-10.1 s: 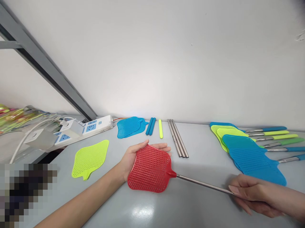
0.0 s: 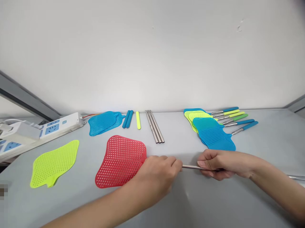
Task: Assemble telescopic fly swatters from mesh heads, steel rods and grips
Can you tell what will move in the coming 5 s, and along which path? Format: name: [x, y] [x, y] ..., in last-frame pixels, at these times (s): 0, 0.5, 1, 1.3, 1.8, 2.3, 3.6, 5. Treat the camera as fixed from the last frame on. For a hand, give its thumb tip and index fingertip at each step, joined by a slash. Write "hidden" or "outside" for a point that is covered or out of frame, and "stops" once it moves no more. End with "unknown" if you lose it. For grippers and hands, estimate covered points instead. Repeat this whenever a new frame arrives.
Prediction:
red fly swatter with telescopic steel rod: [122, 161] [119, 177] [119, 171] [110, 160] [109, 159] [108, 161] [114, 171] [116, 170]
left hand: [164, 170]/[174, 172] [178, 181]/[185, 180] [166, 181]/[178, 179] [167, 161]/[168, 167] [160, 159]/[170, 158] [164, 164]/[175, 161] [184, 171]/[181, 176] unknown
right hand: [197, 165]/[211, 175] [199, 179]/[215, 187] [193, 168]/[201, 181] [200, 160]/[207, 168] [202, 152]/[218, 164] [204, 157]/[222, 169] [191, 165]/[204, 178] [191, 164]/[204, 182]

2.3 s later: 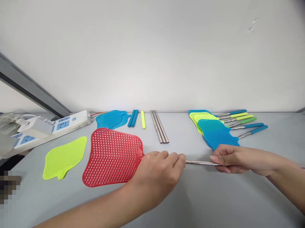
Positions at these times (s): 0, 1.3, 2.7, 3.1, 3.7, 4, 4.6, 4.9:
red fly swatter with telescopic steel rod: [114, 158] [120, 168] [121, 167] [119, 168] [119, 169] [118, 168] [125, 162] [126, 164]
left hand: [169, 164]/[179, 162] [189, 172]/[185, 177] unknown
right hand: [210, 159]/[228, 173] [196, 166]/[209, 181] [196, 166]/[209, 184] [196, 167]/[210, 185] [196, 167]/[209, 184] [196, 168]/[208, 187] [204, 168]/[218, 178] [208, 172]/[224, 184]

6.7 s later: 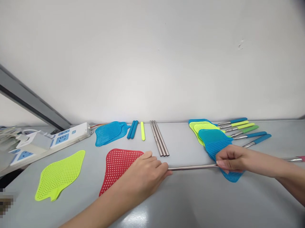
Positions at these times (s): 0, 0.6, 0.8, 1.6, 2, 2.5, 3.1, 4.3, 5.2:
red fly swatter with telescopic steel rod: [122, 167] [119, 179] [114, 186] [128, 181] [144, 168] [146, 163] [141, 171] [144, 172] [140, 173]
left hand: [168, 170]/[158, 177] [176, 179]/[166, 186] [178, 184]/[167, 193] [181, 192]/[169, 192] [172, 173]/[170, 167] [153, 143]/[153, 142] [153, 145]/[145, 151] [156, 149]/[146, 158] [157, 155]/[141, 158]
right hand: [216, 166]/[232, 172] [210, 176]/[229, 188] [208, 182]/[227, 195] [220, 179]/[228, 194] [232, 170]/[231, 176] [231, 169]/[240, 180] [223, 174]/[237, 186] [209, 180]/[215, 185] [207, 172]/[221, 186]

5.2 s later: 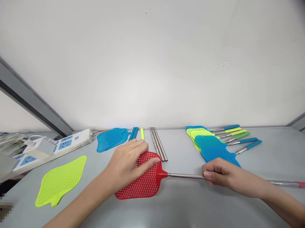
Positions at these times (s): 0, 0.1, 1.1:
red fly swatter with telescopic steel rod: [140, 177] [142, 180] [138, 186]
right hand: [202, 175]/[216, 189] [202, 177]/[217, 192] [202, 190]/[205, 190]

